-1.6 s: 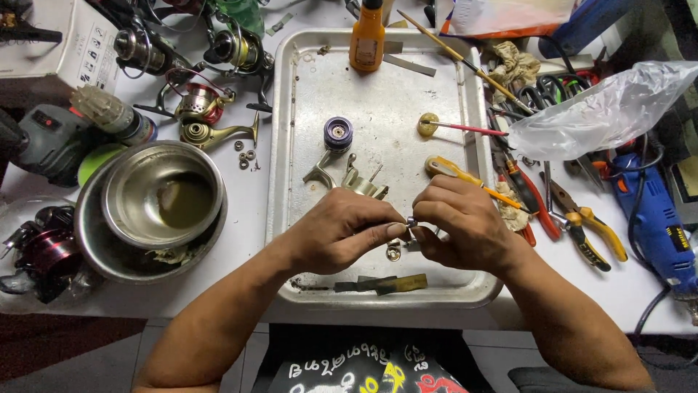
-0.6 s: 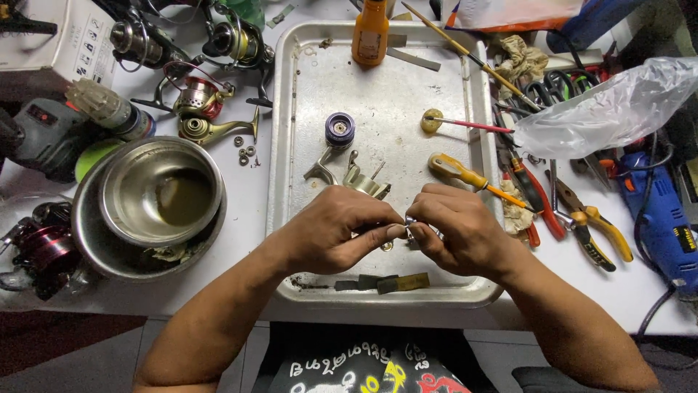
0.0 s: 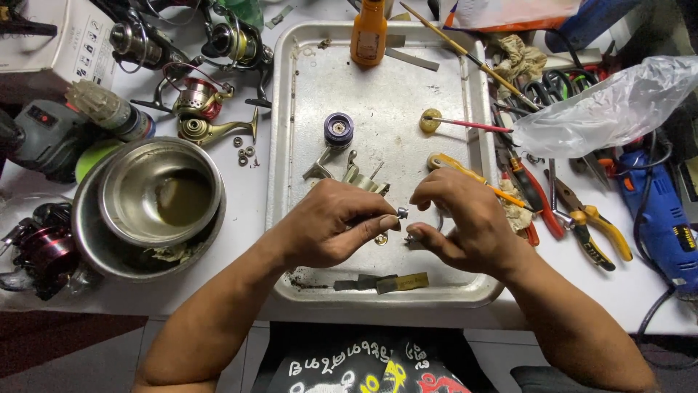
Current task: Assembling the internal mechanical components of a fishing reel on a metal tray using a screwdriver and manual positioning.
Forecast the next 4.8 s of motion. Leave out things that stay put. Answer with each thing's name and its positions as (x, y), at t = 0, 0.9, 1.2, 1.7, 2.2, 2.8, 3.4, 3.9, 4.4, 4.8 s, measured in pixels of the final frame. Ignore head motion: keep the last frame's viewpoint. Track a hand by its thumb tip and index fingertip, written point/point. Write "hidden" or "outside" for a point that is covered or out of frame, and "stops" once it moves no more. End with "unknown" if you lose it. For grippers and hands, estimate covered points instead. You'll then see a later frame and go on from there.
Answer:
curved metal bail wire: (386, 228) (395, 242) (394, 244) (390, 240) (387, 251) (381, 259) (372, 252) (365, 239) (372, 209) (394, 191)
left hand: (395, 216)/(398, 233) (398, 222)/(408, 238) (401, 224)/(412, 238) (405, 227)/(402, 238) (406, 228)/(416, 233) (407, 231)/(422, 241) (390, 207)/(414, 231) (385, 190)/(405, 207) (373, 163)/(390, 159) (364, 156)/(376, 136)
right hand: (410, 224)/(412, 208) (407, 232)/(410, 222) (406, 234)/(415, 228) (410, 229)/(406, 222) (411, 234)/(419, 230) (418, 229)/(426, 241) (411, 254)/(421, 221) (410, 225)/(418, 198) (394, 221)/(392, 202) (426, 172)/(421, 168)

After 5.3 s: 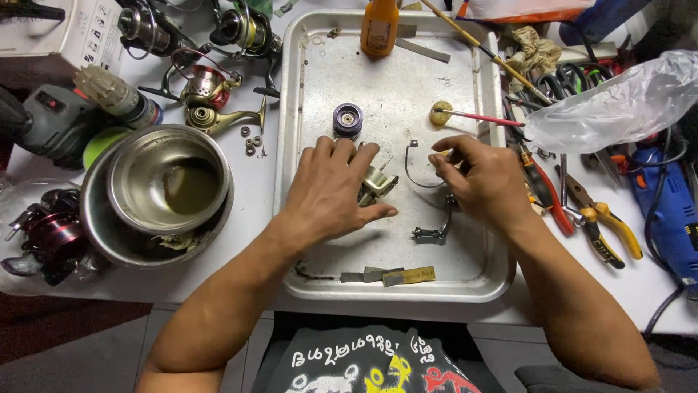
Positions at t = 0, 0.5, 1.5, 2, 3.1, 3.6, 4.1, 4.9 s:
curved metal bail wire: (414, 181) (404, 199) (410, 192) stops
silver fishing reel body: (373, 184) (374, 184) (375, 182) (377, 183) (414, 195) (413, 198) (403, 190) (397, 191)
clear plastic bag: (613, 108) (613, 108) (668, 73) outside (629, 87) stops
left hand: (391, 209)/(373, 151) (376, 205)/(367, 167) (386, 204)/(366, 164) (380, 204)/(371, 160) (394, 217)/(421, 164) (397, 220)/(428, 165) (404, 214)/(415, 160) (404, 210)/(414, 151)
right hand: (434, 159)/(438, 150) (423, 165)/(436, 153) (676, 96)/(692, 80) (694, 100)/outside (453, 185)/(456, 152) (440, 200)/(437, 160) (435, 196)/(434, 168) (432, 193)/(424, 168)

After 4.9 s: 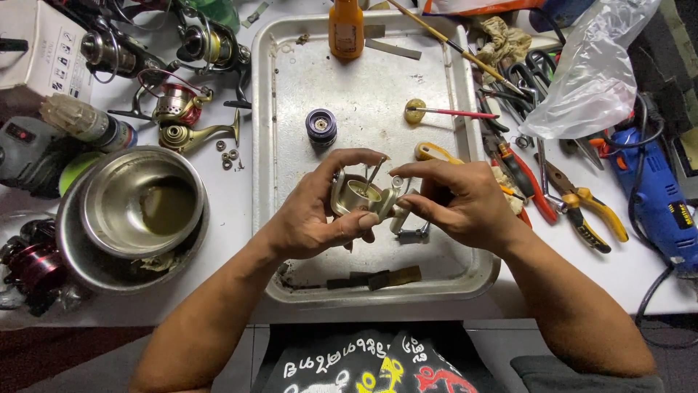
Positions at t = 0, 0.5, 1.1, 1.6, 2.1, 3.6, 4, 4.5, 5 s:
silver fishing reel body: (365, 198) (359, 193) (276, 135) (290, 142) (272, 132) (363, 194) (368, 197) (364, 194) (362, 193)
left hand: (373, 216)/(380, 155) (359, 210)/(371, 146) (282, 145)/(272, 83) (312, 160)/(281, 91) (294, 141)/(276, 84) (386, 216)/(388, 156) (388, 221)/(389, 159) (383, 216)/(385, 156) (383, 216)/(384, 154)
right hand: (404, 195)/(394, 171) (417, 179)/(412, 156) (452, 133)/(452, 123) (477, 118)/(480, 114) (555, 89)/(545, 86) (434, 193)/(435, 170) (429, 190)/(426, 172) (421, 186)/(419, 168) (421, 184)/(419, 168)

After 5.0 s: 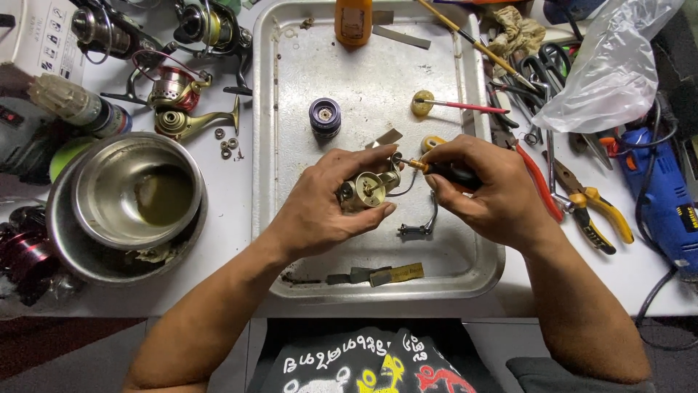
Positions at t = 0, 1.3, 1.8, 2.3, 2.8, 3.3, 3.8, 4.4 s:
silver fishing reel body: (369, 188) (366, 188) (373, 191) (375, 193) (377, 200) (358, 156) (361, 162) (363, 168)
black and orange screwdriver: (445, 172) (461, 180) (461, 182) (459, 184) (462, 190) (482, 175) (519, 169) (438, 175)
left hand: (389, 212)/(393, 148) (382, 213)/(405, 162) (389, 219)/(405, 166) (392, 218)/(406, 169) (389, 226)/(410, 177) (385, 188)/(402, 172) (381, 189)/(380, 192) (379, 193)/(389, 186)
right hand: (429, 180)/(428, 163) (441, 183)/(438, 165) (435, 187)/(433, 172) (439, 186)/(434, 177) (442, 192)/(436, 181) (460, 193)/(463, 154) (489, 159)/(479, 137) (446, 158)/(438, 135)

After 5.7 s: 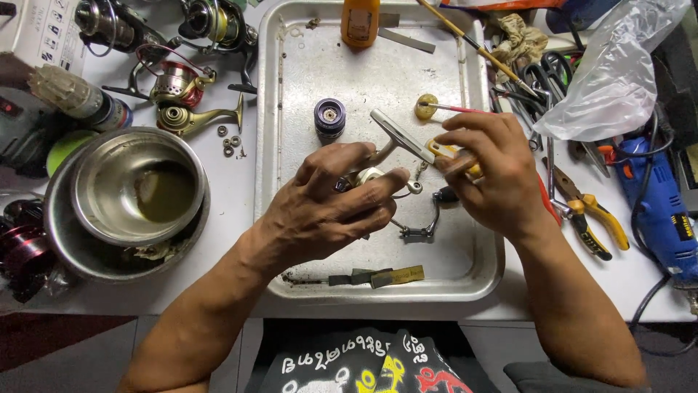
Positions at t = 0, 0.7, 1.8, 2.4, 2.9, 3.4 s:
silver fishing reel body: (373, 171) (362, 171) (368, 199) (369, 203) (334, 147) (330, 154)
black and orange screwdriver: (460, 164) (471, 153) (438, 196) (441, 195) (455, 177) (384, 226)
left hand: (386, 199)/(390, 201) (378, 199)/(387, 188) (390, 208)/(390, 162) (388, 212)/(395, 174) (358, 170)/(348, 103) (340, 166)/(327, 108)
right hand: (446, 160)/(440, 142) (448, 158)/(443, 144) (412, 191)/(409, 183) (412, 193)/(414, 169) (438, 178)/(441, 168) (383, 225)/(392, 205)

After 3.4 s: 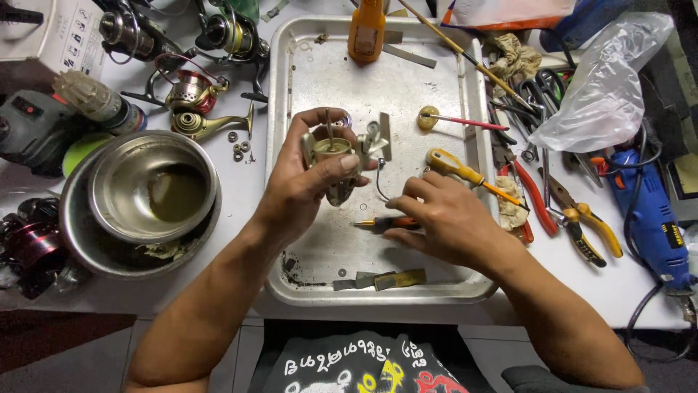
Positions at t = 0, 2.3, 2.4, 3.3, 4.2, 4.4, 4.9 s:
silver fishing reel body: (340, 155) (408, 188) (404, 189) (307, 145) (270, 126) (268, 125) (276, 127)
black and orange screwdriver: (390, 224) (387, 209) stops
purple reel spool: (342, 118) (342, 118) (342, 118) (342, 118) (383, 71) (406, 67) (420, 53)
right hand: (387, 226)/(396, 207) (456, 142)/(437, 173) (452, 147)/(436, 179) (466, 139)/(471, 131) (373, 82)/(388, 52) (391, 77)/(415, 43) (403, 68)/(431, 44)

